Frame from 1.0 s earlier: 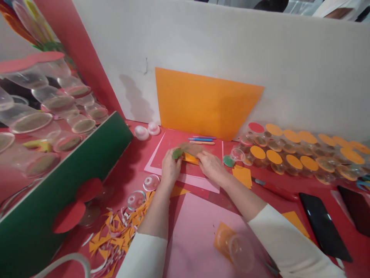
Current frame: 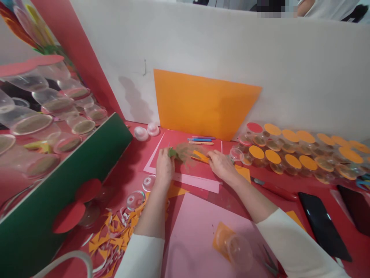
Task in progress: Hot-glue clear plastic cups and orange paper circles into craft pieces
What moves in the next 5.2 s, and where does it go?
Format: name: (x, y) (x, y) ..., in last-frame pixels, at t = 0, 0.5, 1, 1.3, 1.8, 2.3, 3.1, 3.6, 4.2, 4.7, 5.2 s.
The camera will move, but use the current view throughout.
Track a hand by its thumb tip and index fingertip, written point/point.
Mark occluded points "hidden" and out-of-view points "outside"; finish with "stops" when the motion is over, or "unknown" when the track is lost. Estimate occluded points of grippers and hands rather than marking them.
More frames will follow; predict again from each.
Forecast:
folded orange paper scoop: (201, 156) (192, 155) (190, 157) (190, 157) (197, 161) (191, 160) (190, 160) (190, 160) (194, 157) (192, 158) (190, 158)
right hand: (210, 159)/(205, 159) (202, 156)/(195, 155) (199, 157)/(193, 158) (199, 159)/(193, 159) (207, 163)/(201, 162) (200, 161)/(194, 163) (199, 161)/(192, 161) (200, 163)/(193, 164) (204, 162)/(198, 161) (201, 160)/(195, 161) (198, 161)/(193, 161)

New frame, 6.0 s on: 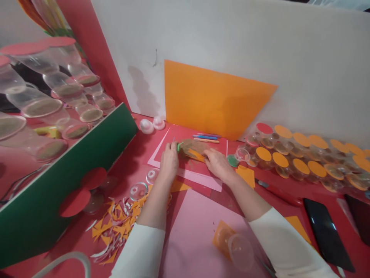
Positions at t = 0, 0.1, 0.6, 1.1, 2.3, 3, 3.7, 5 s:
small green paper piece: (179, 147) (179, 147) (181, 147) (179, 144) hidden (142, 156) stops
folded orange paper scoop: (197, 155) (195, 155) (194, 155) (198, 153) (215, 167) (281, 266) (273, 266) (256, 261)
left hand: (173, 152)/(179, 144) (174, 152)/(179, 144) (176, 152)/(182, 142) (178, 150)/(178, 139) (149, 154)/(146, 145) (183, 170)/(180, 152) (187, 176)/(187, 162) (186, 175)/(186, 158)
right hand: (206, 158)/(200, 158) (204, 157)/(197, 157) (202, 159)/(196, 158) (208, 160)/(201, 158) (227, 176)/(220, 175) outside outside/(289, 276) outside/(272, 266)

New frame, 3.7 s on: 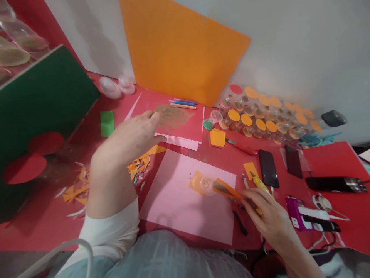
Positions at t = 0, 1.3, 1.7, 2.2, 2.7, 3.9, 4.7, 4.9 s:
folded orange paper scoop: (228, 190) (215, 187) (236, 158) (226, 152) stops
left hand: (159, 136)/(158, 123) (159, 135)/(158, 119) (163, 136)/(163, 123) (184, 162)/(194, 153) (206, 191)/(209, 171) (205, 190)/(207, 162) (197, 183)/(204, 156) (199, 184)/(205, 160)
right hand: (245, 198)/(237, 194) (239, 191)/(226, 188) (245, 166)/(240, 162) (236, 159)/(231, 156) (231, 178)/(222, 170) (201, 193)/(201, 171) (197, 190)/(194, 173) (195, 190)/(193, 173)

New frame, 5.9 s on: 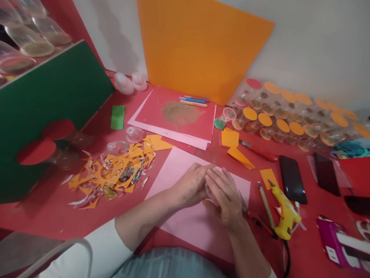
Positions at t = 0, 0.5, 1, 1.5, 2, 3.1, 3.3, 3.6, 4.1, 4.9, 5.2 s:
clear plastic cup assembly on orange square base: (209, 187) (214, 186) (215, 186) (215, 186) (212, 180) (224, 169) stops
small clear plastic cup: (117, 148) (117, 148) (117, 148) (117, 148) (117, 148) (117, 148) (117, 148) (117, 148) (107, 143) (200, 177) (201, 176)
left hand: (217, 193)/(219, 181) (211, 192)/(217, 164) (213, 192)/(214, 175) (213, 189)/(211, 181) (207, 182)/(209, 176) (203, 173)/(206, 164) (166, 153)/(169, 146) (115, 138)/(110, 127) (110, 147)/(105, 138) (201, 189)/(208, 172) (209, 187)/(208, 170)
right hand: (206, 200)/(206, 177) (224, 205)/(220, 174) (233, 199)/(223, 174) (233, 193)/(223, 173) (246, 194)/(240, 176) (254, 192)/(254, 189) (239, 191)/(241, 197) (228, 191)/(230, 190) (223, 188)/(221, 186) (204, 184)/(202, 187) (202, 187)/(198, 189)

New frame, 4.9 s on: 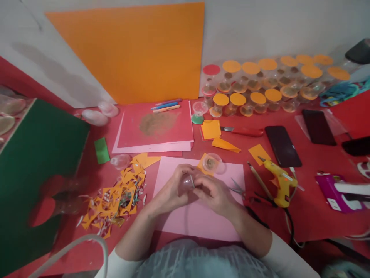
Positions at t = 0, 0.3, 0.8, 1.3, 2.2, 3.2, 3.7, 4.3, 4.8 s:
small clear plastic cup: (188, 181) (189, 180) (189, 180) (189, 181) (189, 181) (189, 189) (188, 186) (188, 189) (188, 185)
left hand: (192, 193)/(193, 176) (194, 192)/(194, 173) (195, 195)/(194, 173) (194, 195)/(191, 180) (192, 197)/(191, 172) (188, 186)/(195, 183) (187, 180)/(190, 184) (197, 197)/(194, 182) (198, 198)/(194, 180)
right hand: (193, 187)/(193, 190) (193, 190)/(190, 193) (193, 189)/(192, 193) (192, 189)/(193, 195) (194, 191)/(201, 198) (194, 185)/(194, 188) (189, 189)/(194, 189) (191, 184)/(195, 189) (208, 183)/(207, 184)

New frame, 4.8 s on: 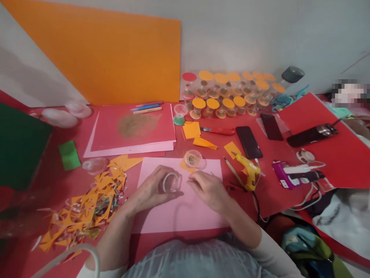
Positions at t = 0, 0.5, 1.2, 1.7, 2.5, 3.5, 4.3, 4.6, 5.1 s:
small clear plastic cup: (172, 183) (170, 179) (168, 178) (165, 176) stops
slim craft knife: (234, 171) (230, 165) (186, 182) (178, 179) stops
left hand: (181, 193)/(177, 177) (179, 191)/(173, 174) (168, 182)/(169, 173) (165, 179)/(165, 167) (164, 178)/(164, 170) (166, 180)/(164, 173) stops
right hand: (190, 179)/(190, 181) (232, 170)/(229, 168) (194, 186)/(185, 183) (185, 182)/(177, 181) (186, 184)/(180, 186) (186, 185)/(179, 184) (184, 184)/(180, 186) (183, 184)/(179, 183) (183, 184)/(178, 182)

